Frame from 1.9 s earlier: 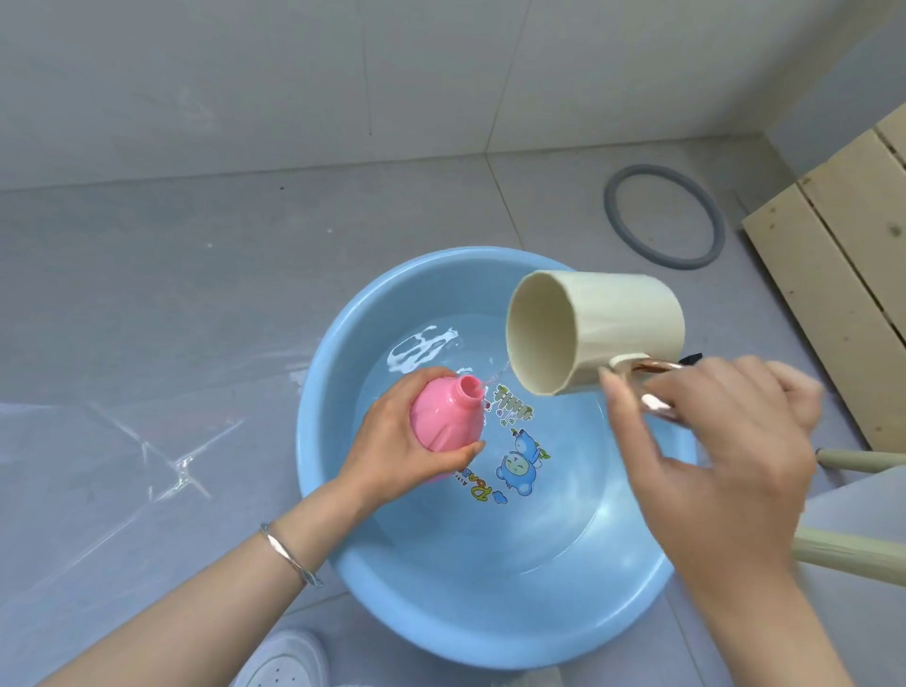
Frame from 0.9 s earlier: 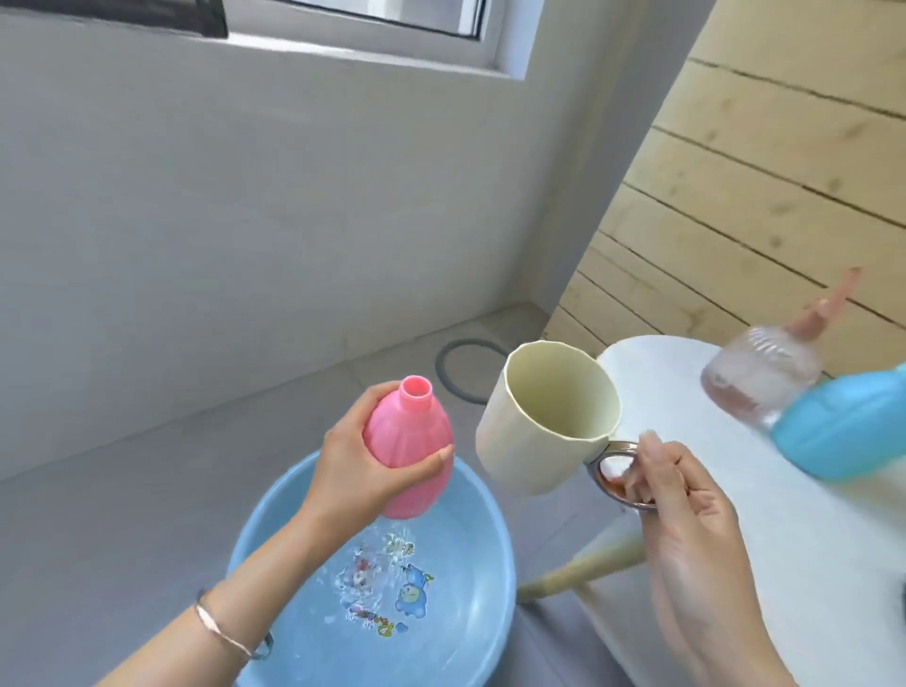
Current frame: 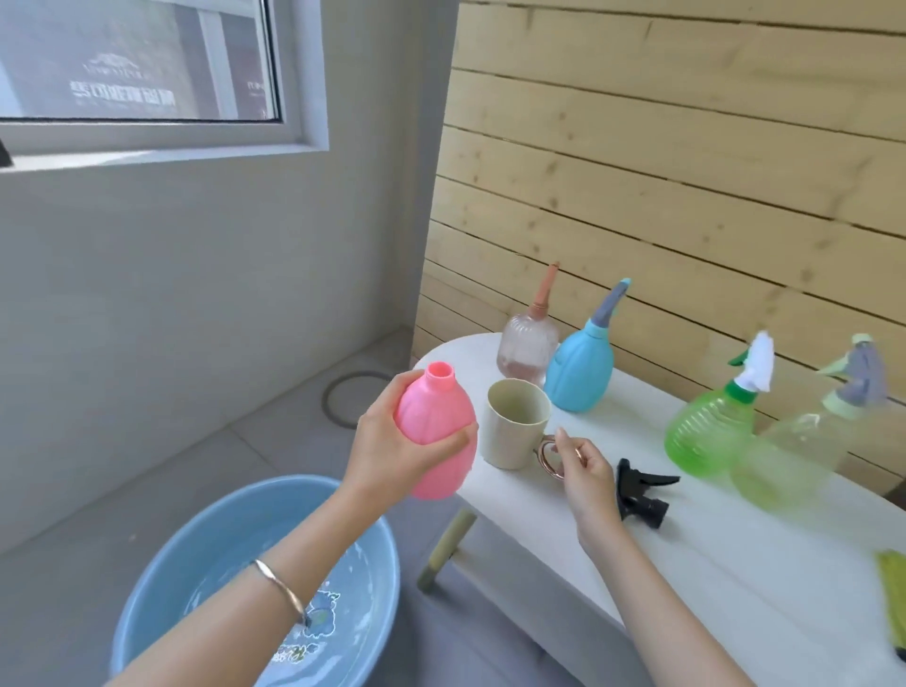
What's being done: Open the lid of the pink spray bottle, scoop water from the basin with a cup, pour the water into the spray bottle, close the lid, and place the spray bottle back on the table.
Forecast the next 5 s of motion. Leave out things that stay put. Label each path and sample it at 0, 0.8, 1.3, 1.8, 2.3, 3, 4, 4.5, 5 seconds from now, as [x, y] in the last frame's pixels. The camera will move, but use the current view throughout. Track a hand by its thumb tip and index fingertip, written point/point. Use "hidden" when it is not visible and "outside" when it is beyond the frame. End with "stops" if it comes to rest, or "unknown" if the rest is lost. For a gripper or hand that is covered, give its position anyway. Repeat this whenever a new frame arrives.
pink spray bottle: [436, 429] [630, 502] [670, 529] [672, 528] [670, 528] [658, 529] [697, 539] [709, 539] [756, 557]
black spray head: [641, 493] [656, 479] [840, 348] [851, 302] [851, 313] [701, 437] [756, 452] [761, 453] [807, 467]
left hand: [474, 434]/[441, 376] [679, 521]/[636, 447] [721, 551]/[677, 474] [725, 552]/[676, 471] [725, 550]/[676, 470] [675, 560]/[657, 464] [704, 568]/[657, 486] [730, 586]/[684, 485] [827, 618]/[733, 475]
right hand: [557, 428]/[549, 448] [659, 512]/[658, 499] [853, 397]/[820, 381] [852, 355]/[813, 330] [855, 371]/[798, 338] [681, 485]/[667, 456] [717, 486]/[718, 459] [725, 483]/[729, 458] [766, 502]/[768, 473]

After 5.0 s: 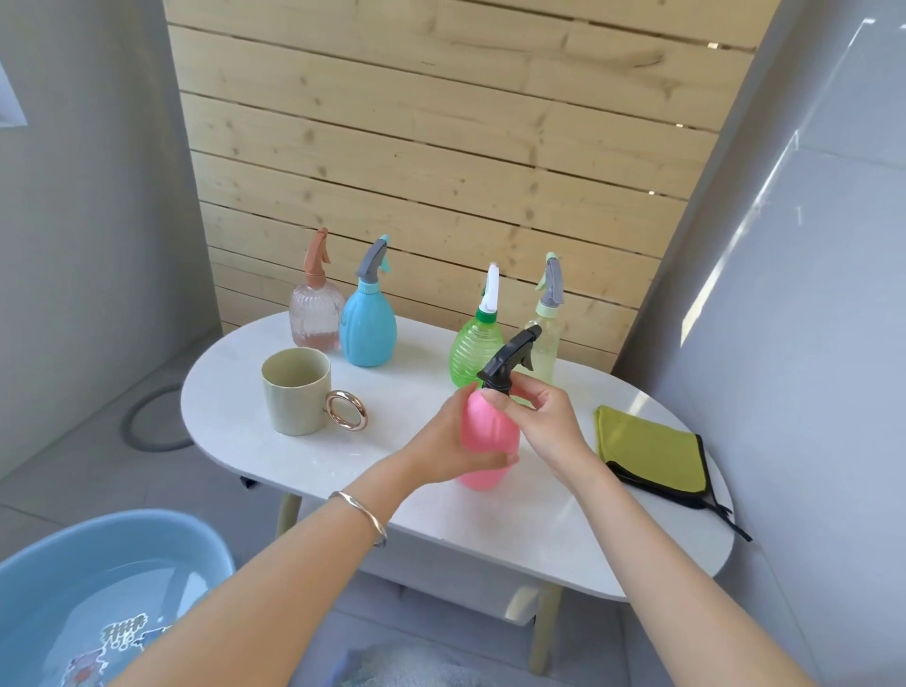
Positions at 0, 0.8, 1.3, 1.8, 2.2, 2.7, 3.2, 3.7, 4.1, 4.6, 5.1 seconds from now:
pink spray bottle: [488, 436] [505, 436] [508, 436] [506, 433] [513, 436] [506, 438] [500, 432] [442, 409] [411, 364] [417, 336] [418, 334]
black spray head: [508, 358] [524, 361] [532, 362] [533, 357] [541, 358] [526, 357] [522, 357] [452, 335] [421, 296] [429, 275] [431, 273]
left hand: [524, 461]/[475, 381] [543, 459]/[488, 394] [529, 453]/[496, 383] [540, 449]/[485, 409] [529, 459]/[500, 389] [524, 465]/[497, 390] [530, 460]/[491, 398] [454, 418]/[421, 376] [379, 337]/[365, 295] [376, 347]/[353, 295] [378, 346]/[354, 294]
right hand: [484, 392]/[486, 371] [499, 392]/[499, 373] [502, 392]/[509, 377] [503, 385]/[506, 374] [512, 390]/[513, 372] [503, 393]/[496, 379] [493, 387]/[496, 370] [443, 442]/[459, 384] [393, 378]/[427, 348] [404, 348]/[448, 319] [406, 344]/[450, 316]

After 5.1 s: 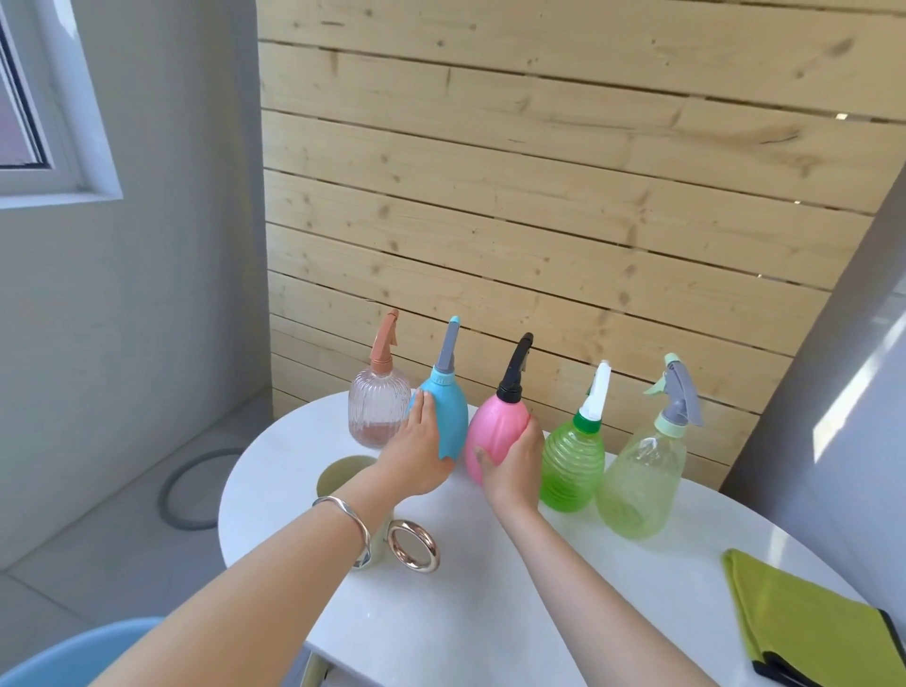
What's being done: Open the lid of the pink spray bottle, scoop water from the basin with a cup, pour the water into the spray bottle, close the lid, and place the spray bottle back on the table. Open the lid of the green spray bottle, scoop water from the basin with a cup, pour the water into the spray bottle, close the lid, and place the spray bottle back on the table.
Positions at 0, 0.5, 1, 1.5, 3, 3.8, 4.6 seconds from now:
green ribbed spray bottle: [572, 466] [572, 466] [566, 460] [607, 519] [471, 629] [435, 609] [217, 661]
white and green spray head: [595, 397] [595, 397] [623, 381] [706, 385] [733, 383] [536, 577] [534, 586]
left hand: [449, 451]/[424, 386] [529, 469]/[496, 399] [613, 521]/[540, 414] [628, 511]/[613, 477] [543, 658]/[468, 561] [489, 632]/[422, 527] [238, 633]/[230, 610]
right hand: [479, 447]/[531, 415] [576, 427]/[622, 413] [587, 400]/[595, 397] [682, 401]/[616, 412] [695, 395]/[668, 382] [529, 596]/[538, 568] [389, 513]/[392, 555]

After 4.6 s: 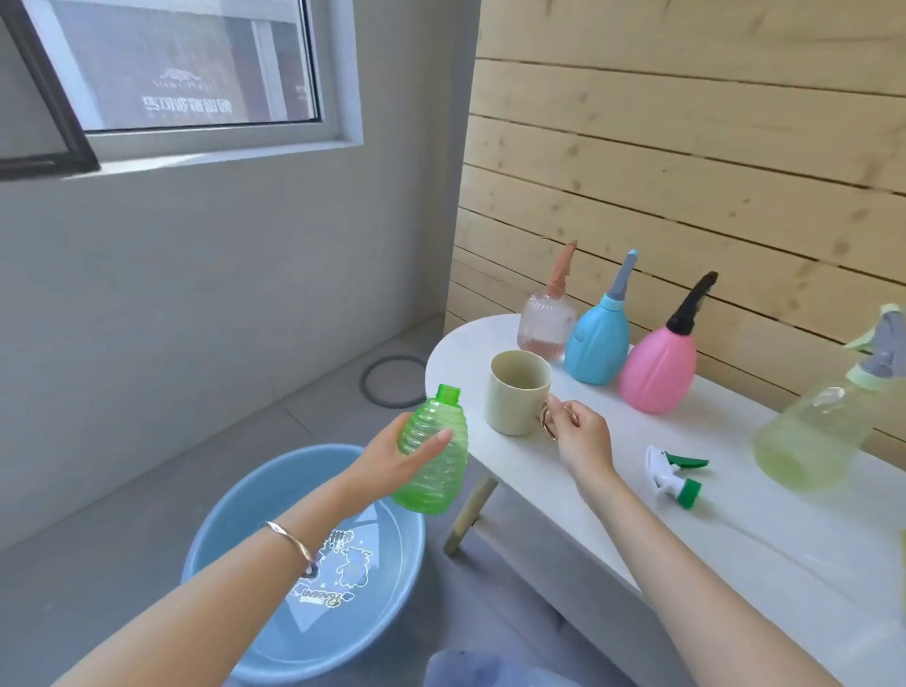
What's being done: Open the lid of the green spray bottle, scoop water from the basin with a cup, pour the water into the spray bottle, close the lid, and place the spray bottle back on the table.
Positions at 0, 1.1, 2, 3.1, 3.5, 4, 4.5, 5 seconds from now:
cream mug with metal ring handle: [518, 392] [345, 512] [290, 523] [318, 490] [314, 490] [308, 488] [308, 486] [308, 481]
green ribbed spray bottle: [430, 453] [246, 546] [230, 552] [287, 537] stops
left hand: [450, 434]/[440, 425] [263, 530]/[258, 523] [246, 535]/[242, 527] [307, 540]/[298, 516] [308, 543]/[296, 519] [309, 552]/[295, 521] stops
right hand: [551, 397]/[550, 426] [356, 520]/[365, 524] [309, 517]/[317, 534] [350, 483]/[362, 501] [345, 484]/[356, 499] [336, 483]/[347, 497] [333, 485]/[346, 495] [332, 482]/[343, 491]

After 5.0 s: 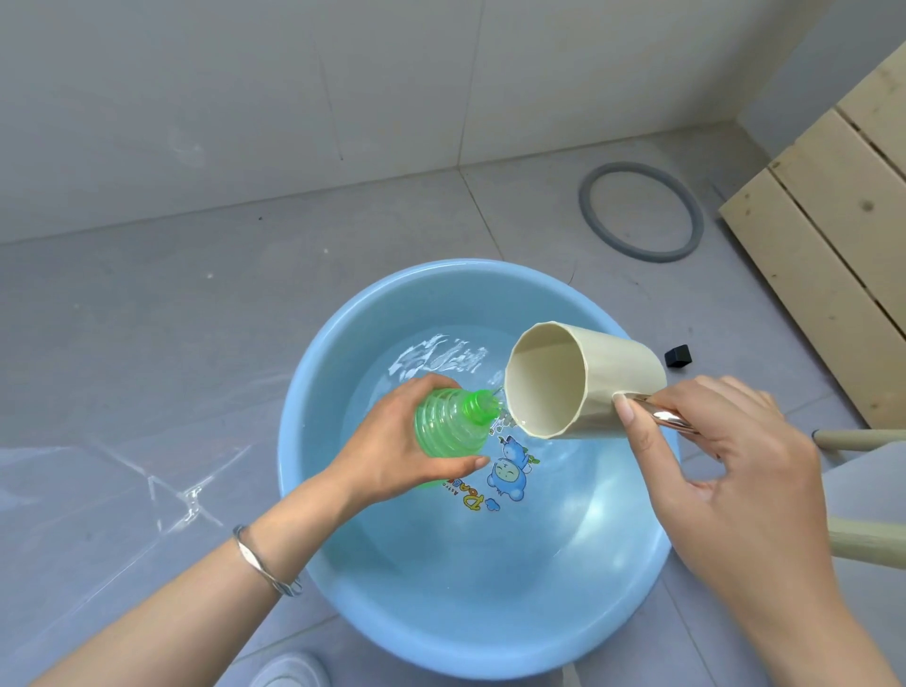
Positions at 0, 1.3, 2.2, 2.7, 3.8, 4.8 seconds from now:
cream mug with metal ring handle: [583, 380] [581, 361] [576, 353] [551, 402] [477, 377] [556, 385]
green ribbed spray bottle: [454, 426] [458, 428] [447, 428] [402, 427] [385, 410] [445, 436]
left hand: [489, 463]/[464, 395] [493, 465]/[470, 397] [486, 457]/[462, 393] [446, 447]/[420, 386] [433, 426]/[414, 369] [484, 471]/[462, 402]
right hand: [627, 403]/[643, 433] [603, 397]/[620, 423] [614, 391]/[625, 410] [553, 433]/[558, 436] [527, 390]/[517, 409] [604, 404]/[613, 433]

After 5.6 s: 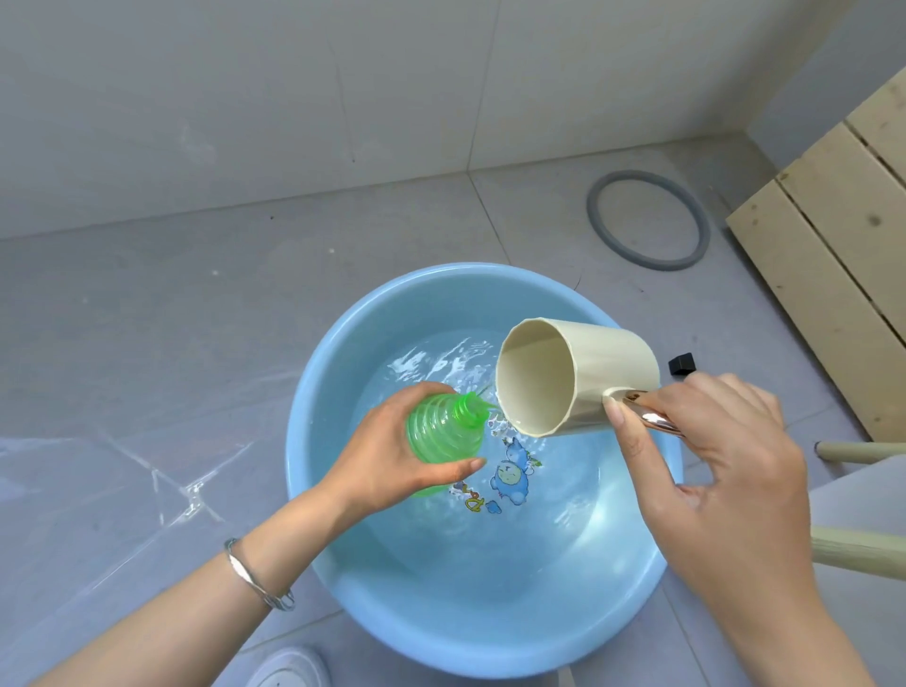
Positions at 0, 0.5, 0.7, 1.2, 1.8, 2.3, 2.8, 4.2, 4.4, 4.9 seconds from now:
cream mug with metal ring handle: [576, 377] [584, 371] [583, 365] [580, 352] [573, 348] [548, 394] [470, 377] [575, 395] [589, 396] [598, 385]
green ribbed spray bottle: [446, 433] [447, 434] [449, 434] [449, 435] [443, 436] [406, 435] [388, 434] [462, 434] stops
left hand: [485, 467]/[464, 400] [488, 469]/[464, 400] [487, 469]/[465, 403] [488, 469]/[465, 401] [484, 466]/[459, 403] [451, 462]/[426, 396] [436, 457]/[410, 395] [505, 467]/[482, 403] stops
right hand: [618, 397]/[632, 425] [620, 394]/[635, 421] [615, 391]/[628, 414] [607, 395]/[622, 421] [609, 397]/[628, 428] [555, 402]/[562, 417] [466, 408]/[474, 413] [648, 408]/[650, 445] [644, 408]/[653, 441] [639, 406]/[653, 435]

